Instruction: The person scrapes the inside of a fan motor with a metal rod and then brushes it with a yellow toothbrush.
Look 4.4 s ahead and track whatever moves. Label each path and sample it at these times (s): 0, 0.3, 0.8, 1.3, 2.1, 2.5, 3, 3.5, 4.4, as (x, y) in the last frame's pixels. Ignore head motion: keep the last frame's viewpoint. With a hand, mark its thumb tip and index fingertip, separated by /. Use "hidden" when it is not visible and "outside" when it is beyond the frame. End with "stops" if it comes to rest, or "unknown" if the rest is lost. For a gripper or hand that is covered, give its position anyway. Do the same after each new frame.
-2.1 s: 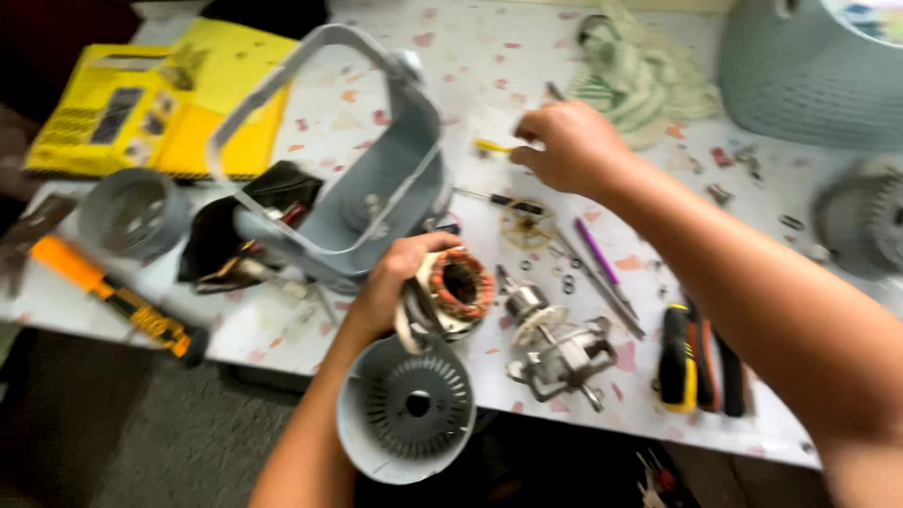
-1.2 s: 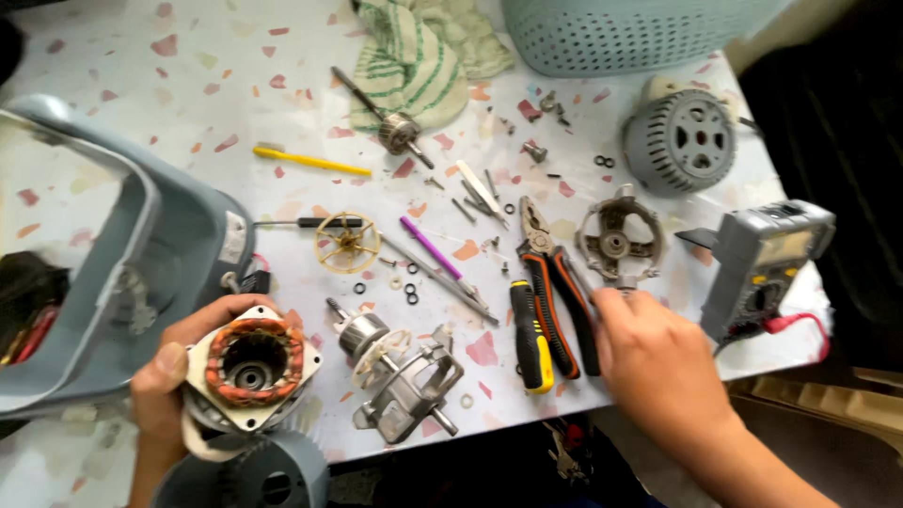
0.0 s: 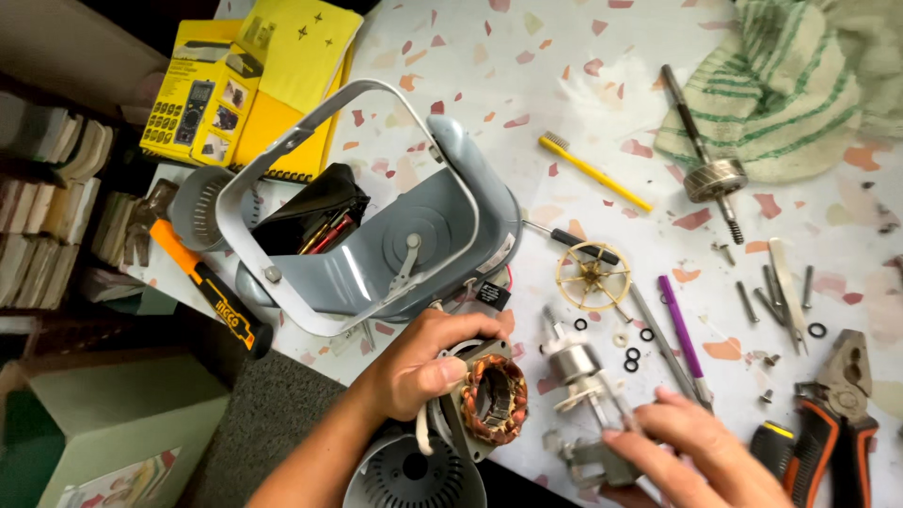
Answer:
motor stator with copper windings: (483, 399) (490, 395) (496, 407) (487, 413) (490, 414) stops
thin silver metal rod tool: (625, 416) (743, 366) (572, 473) (597, 475) (587, 452) (584, 464) (584, 420) (584, 423) (578, 424)
rotor assembly with cast metal bracket: (595, 416) (666, 349) stops
left hand: (458, 365)/(503, 347) (469, 353)/(506, 343) (491, 376)/(514, 358) (487, 382)/(514, 361) (492, 380)/(514, 365) (496, 388)/(508, 375) (499, 383)/(512, 374) stops
right hand: (634, 474)/(609, 435) (672, 398)/(722, 347) (674, 453)/(670, 390) (584, 480)/(559, 458) (532, 431)/(532, 425) (536, 442)/(536, 434) (545, 419)/(538, 416) (544, 426)/(540, 419) (538, 423)/(536, 423)

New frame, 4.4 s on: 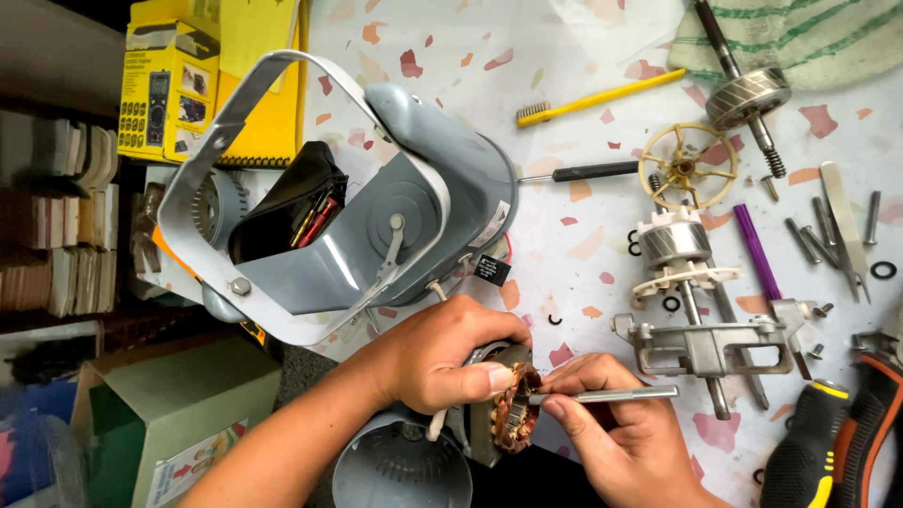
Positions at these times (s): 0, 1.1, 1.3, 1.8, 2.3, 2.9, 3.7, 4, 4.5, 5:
thin silver metal rod tool: (600, 397) (602, 389) (598, 387) (599, 392) (610, 400) (625, 399) (651, 416) (606, 392) (598, 400) (599, 402)
right hand: (555, 399)/(553, 398) (556, 396)/(553, 390) (553, 395)/(552, 391) (544, 402)/(551, 396) (554, 403)/(560, 400) (571, 419)/(593, 392) (568, 411)/(574, 393) (546, 402)/(545, 393) (544, 404)/(537, 394) (541, 401)/(535, 391)

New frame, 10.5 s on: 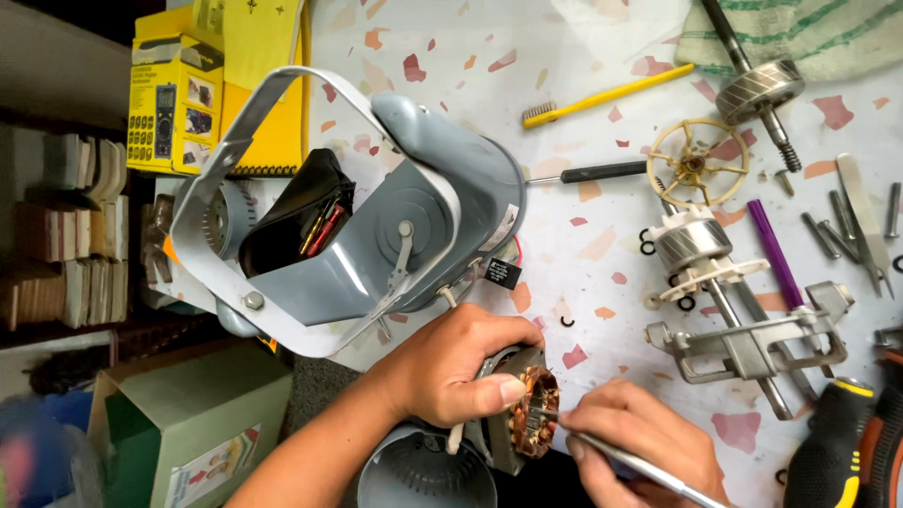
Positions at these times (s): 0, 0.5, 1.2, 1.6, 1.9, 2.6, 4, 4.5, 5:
motor stator with copper windings: (521, 411) (519, 409) (523, 392) (524, 405) stops
thin silver metal rod tool: (635, 461) (619, 450) (573, 441) (598, 455) (598, 460) (602, 457) (606, 468) (604, 458) (605, 466)
right hand: (575, 432)/(561, 428) (579, 423)/(569, 429) (594, 473)/(582, 441) (548, 437)/(545, 430) (547, 445)/(547, 430) (547, 435)/(553, 434) (550, 436)/(551, 423) (542, 433)/(554, 424) (544, 424)/(550, 421)

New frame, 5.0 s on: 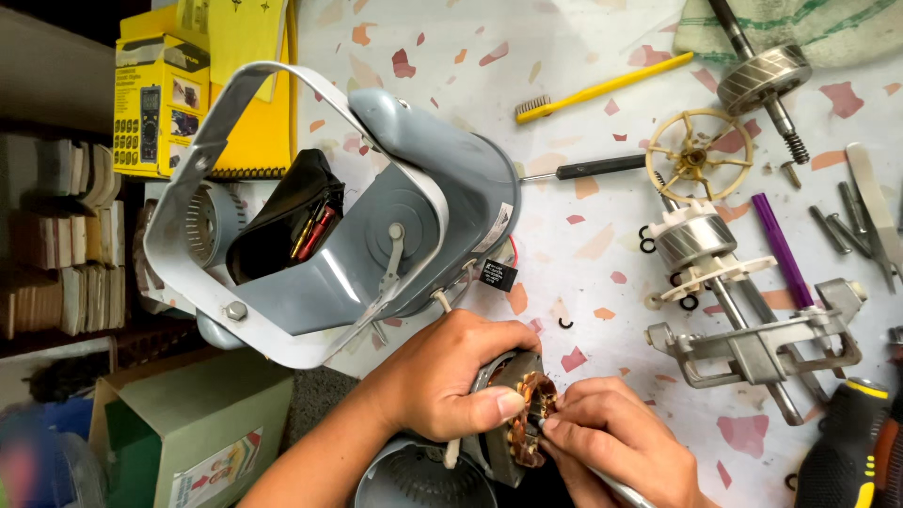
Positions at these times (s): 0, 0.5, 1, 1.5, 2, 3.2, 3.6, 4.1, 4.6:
thin silver metal rod tool: (607, 477) (614, 474) (612, 473) (624, 470) (625, 461) (620, 474) stops
right hand: (542, 433)/(548, 430) (538, 440)/(552, 432) (547, 441)/(550, 432) (549, 439)/(552, 428) (548, 435)/(553, 432) (550, 444)/(547, 434) (553, 445)/(547, 434) stops

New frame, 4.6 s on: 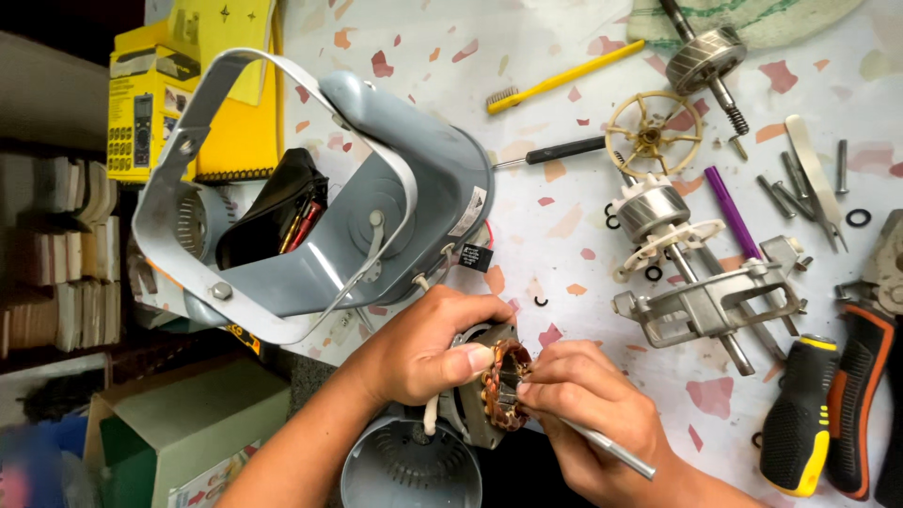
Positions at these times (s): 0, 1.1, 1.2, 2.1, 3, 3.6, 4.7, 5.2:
motor stator with copper windings: (495, 384) (493, 382) (495, 383) (489, 341) (498, 372) stops
thin silver metal rod tool: (587, 432) (590, 437) (587, 438) (593, 407) (597, 393) (595, 388) (591, 385) (591, 380)
left hand: (489, 355)/(513, 335) (484, 353)/(513, 333) (486, 353)/(514, 332) (478, 328)/(507, 323) (490, 332)/(516, 333) (491, 336)/(517, 332) stops
right hand: (534, 403)/(522, 397) (529, 406)/(524, 401) (528, 407)/(523, 399) (573, 433)/(572, 387) (534, 388)/(522, 366) (530, 381)/(523, 373) stops

